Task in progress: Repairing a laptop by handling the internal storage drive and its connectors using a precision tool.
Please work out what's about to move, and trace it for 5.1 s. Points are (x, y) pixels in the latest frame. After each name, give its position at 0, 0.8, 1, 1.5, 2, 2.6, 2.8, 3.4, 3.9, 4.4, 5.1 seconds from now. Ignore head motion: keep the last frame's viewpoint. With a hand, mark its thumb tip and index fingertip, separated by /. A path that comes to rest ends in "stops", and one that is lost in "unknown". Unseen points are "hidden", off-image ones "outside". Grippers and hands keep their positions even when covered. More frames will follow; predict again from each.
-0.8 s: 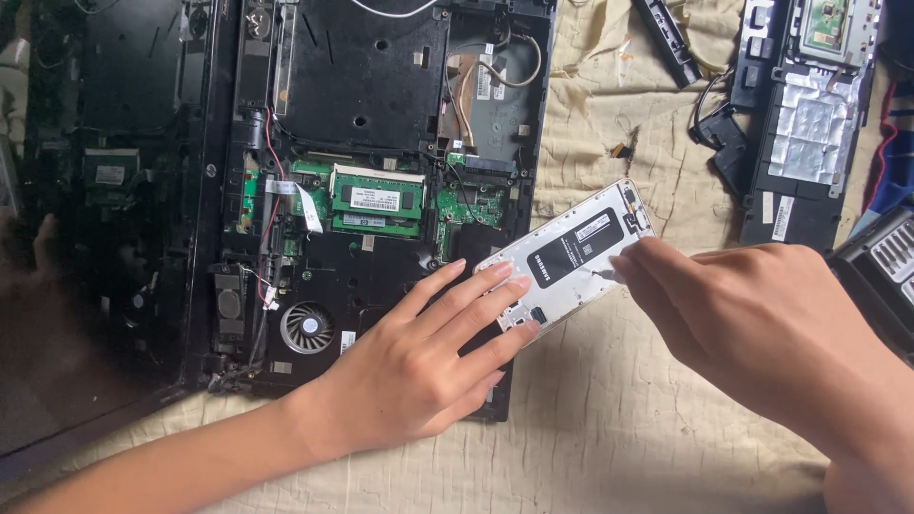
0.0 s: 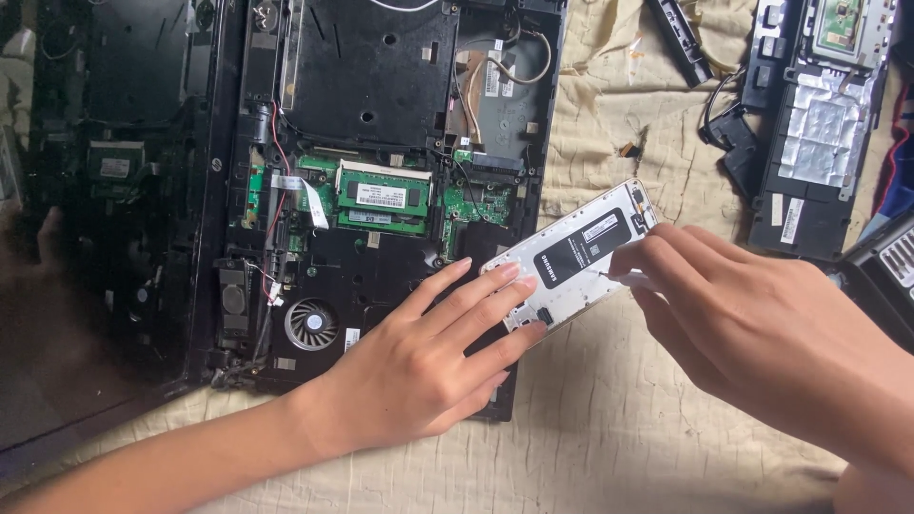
right hand: (641, 300)/(637, 276) (632, 294)/(631, 287) (629, 294)/(626, 251) (632, 300)/(630, 252) (618, 310)/(632, 247) (628, 298)/(615, 256) (627, 290)/(630, 264) (622, 296)/(612, 264) (630, 294)/(623, 261) (627, 296)/(613, 269) (624, 296)/(619, 270)

